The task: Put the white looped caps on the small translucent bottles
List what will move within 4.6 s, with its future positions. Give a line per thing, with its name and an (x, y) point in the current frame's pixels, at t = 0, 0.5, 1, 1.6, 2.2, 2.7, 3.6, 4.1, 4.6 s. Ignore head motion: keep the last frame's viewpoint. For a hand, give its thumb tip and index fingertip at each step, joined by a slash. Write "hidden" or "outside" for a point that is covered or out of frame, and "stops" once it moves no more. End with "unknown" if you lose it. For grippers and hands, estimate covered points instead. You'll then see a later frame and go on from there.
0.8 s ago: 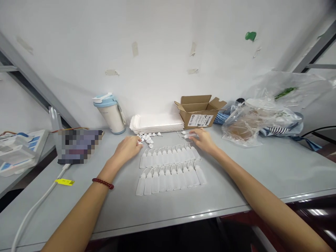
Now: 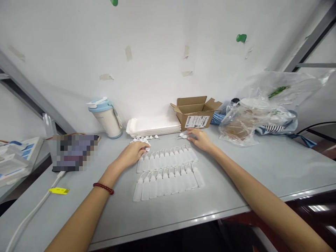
small translucent bottle: (193, 155) (193, 155) (193, 155) (193, 155) (194, 154) (183, 141) (174, 150) stops
white looped cap: (148, 149) (146, 144) (150, 143) (155, 145) (155, 144) (165, 149) (167, 151) stops
left hand: (145, 149)/(150, 148) (144, 145)/(147, 143) (150, 145)/(151, 143) (156, 148)/(156, 146) (158, 147)/(156, 145) (168, 152)/(166, 152) (168, 150)/(165, 158) (168, 148)/(164, 161) (169, 149)/(167, 160)
right hand: (188, 138)/(186, 135) (188, 137)/(186, 136) (187, 136)/(184, 137) (190, 135)/(189, 131) (194, 152)/(202, 154) (180, 142)/(184, 140) (174, 153)/(175, 151) stops

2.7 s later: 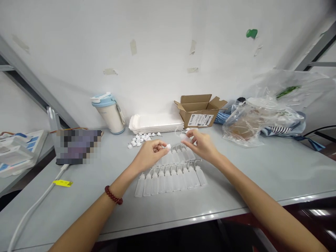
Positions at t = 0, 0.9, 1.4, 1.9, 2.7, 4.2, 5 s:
small translucent bottle: (186, 139) (177, 148) (176, 149) (177, 150) (179, 150) (193, 133) (194, 136)
white looped cap: (169, 146) (170, 148) (170, 148) (171, 150) (171, 150) (187, 133) (188, 135)
left hand: (171, 149)/(169, 149) (171, 147)/(168, 156) (171, 145)/(167, 159) (173, 146)/(170, 157) (172, 149)/(169, 158) (143, 140)/(145, 140) (153, 142)/(154, 142)
right hand: (183, 141)/(188, 138) (177, 151)/(178, 149) (178, 149)/(180, 151) (178, 150)/(179, 151) (174, 153)/(178, 151) (196, 134)/(193, 133) (195, 137)/(192, 136)

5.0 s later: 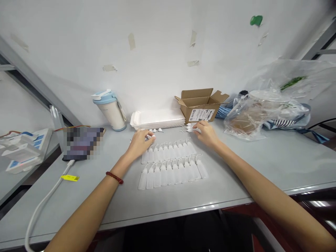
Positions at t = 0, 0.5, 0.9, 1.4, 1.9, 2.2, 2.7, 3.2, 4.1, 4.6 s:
small translucent bottle: (191, 148) (192, 148) (180, 139) (177, 143) (179, 142) (179, 142) (179, 144) (179, 143) (180, 141) (180, 143)
white looped cap: (153, 136) (161, 140) (168, 139) (170, 142) (172, 144) stops
left hand: (155, 137)/(155, 137) (163, 141)/(163, 141) (170, 141)/(171, 140) (172, 143)/(174, 145) (175, 144)/(174, 149) (175, 145)/(175, 144) (176, 148)/(174, 148) (176, 145)/(175, 151) (174, 141)/(175, 153) (175, 146)/(174, 150)
right hand: (196, 131)/(193, 131) (194, 146)/(200, 148) (182, 143)/(185, 146) (179, 142)/(178, 149) (181, 134)/(180, 141) (181, 133)/(180, 140) (180, 135)/(179, 142) (182, 134)/(179, 141) (179, 140)/(177, 139) (181, 137)/(180, 145)

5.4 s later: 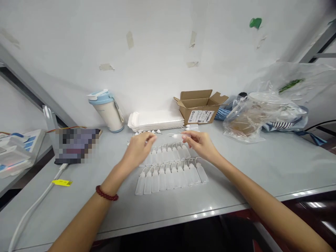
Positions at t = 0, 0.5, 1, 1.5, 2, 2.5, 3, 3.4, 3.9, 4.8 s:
small translucent bottle: (183, 138) (196, 135) stops
white looped cap: (176, 137) (190, 135) stops
small translucent bottle: (186, 152) (186, 152) (186, 152) (186, 151) (181, 138) (174, 147) (175, 148) (176, 148) (177, 150) (176, 146)
white looped cap: hidden hidden hidden (150, 139) (165, 141) (167, 142) (169, 146) stops
left hand: (155, 137)/(157, 141) (142, 140)/(145, 139) (143, 143)/(145, 145) (154, 140)/(151, 138) (167, 141)/(164, 139) (170, 144)/(167, 141) (171, 146)/(169, 144) (171, 146)/(171, 145) (172, 150)/(170, 146) (173, 146)/(168, 143)
right hand: (183, 136)/(180, 137) (197, 138)/(194, 136) (195, 137)/(193, 134) (188, 151)/(192, 155) (181, 141)/(183, 145) (175, 148)/(175, 154) (177, 144)/(177, 152) (178, 143)/(180, 146) (178, 144)/(180, 148) (178, 142)/(179, 151)

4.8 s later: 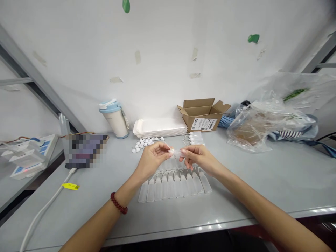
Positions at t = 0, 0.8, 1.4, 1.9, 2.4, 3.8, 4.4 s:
small translucent bottle: (178, 153) (182, 154) (179, 153) (180, 153) (181, 153) (180, 155) (201, 144)
white looped cap: (172, 152) (175, 154) (173, 153) (174, 153) (174, 154) (175, 157) (195, 143)
left hand: (175, 153)/(171, 150) (176, 155)/(177, 156) (177, 153)/(175, 158) (175, 150)/(171, 163) (175, 151)/(172, 164) (178, 154)/(177, 167) (143, 142)/(145, 145)
right hand: (180, 150)/(181, 159) (184, 142)/(182, 152) (181, 152)/(180, 153) (183, 149)/(184, 156) (183, 145)/(190, 158) (182, 149)/(187, 158) (196, 141)/(200, 143)

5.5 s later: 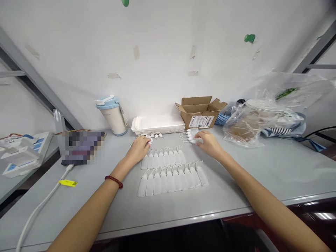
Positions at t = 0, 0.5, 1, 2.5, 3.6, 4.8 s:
small translucent bottle: (182, 157) (181, 155) (184, 146) (179, 148) (179, 147) (181, 152)
white looped cap: (150, 141) (161, 140) (169, 148) (173, 148) (173, 148) (176, 154)
left hand: (149, 143)/(152, 142) (162, 142)/(161, 138) (172, 150)/(170, 147) (175, 147)/(175, 151) (175, 146)/(172, 157) (176, 156)/(174, 160)
right hand: (197, 143)/(195, 140) (183, 156)/(185, 155) (184, 148)/(188, 151) (180, 142)/(182, 152) (178, 146)/(179, 149) (179, 143)/(187, 154)

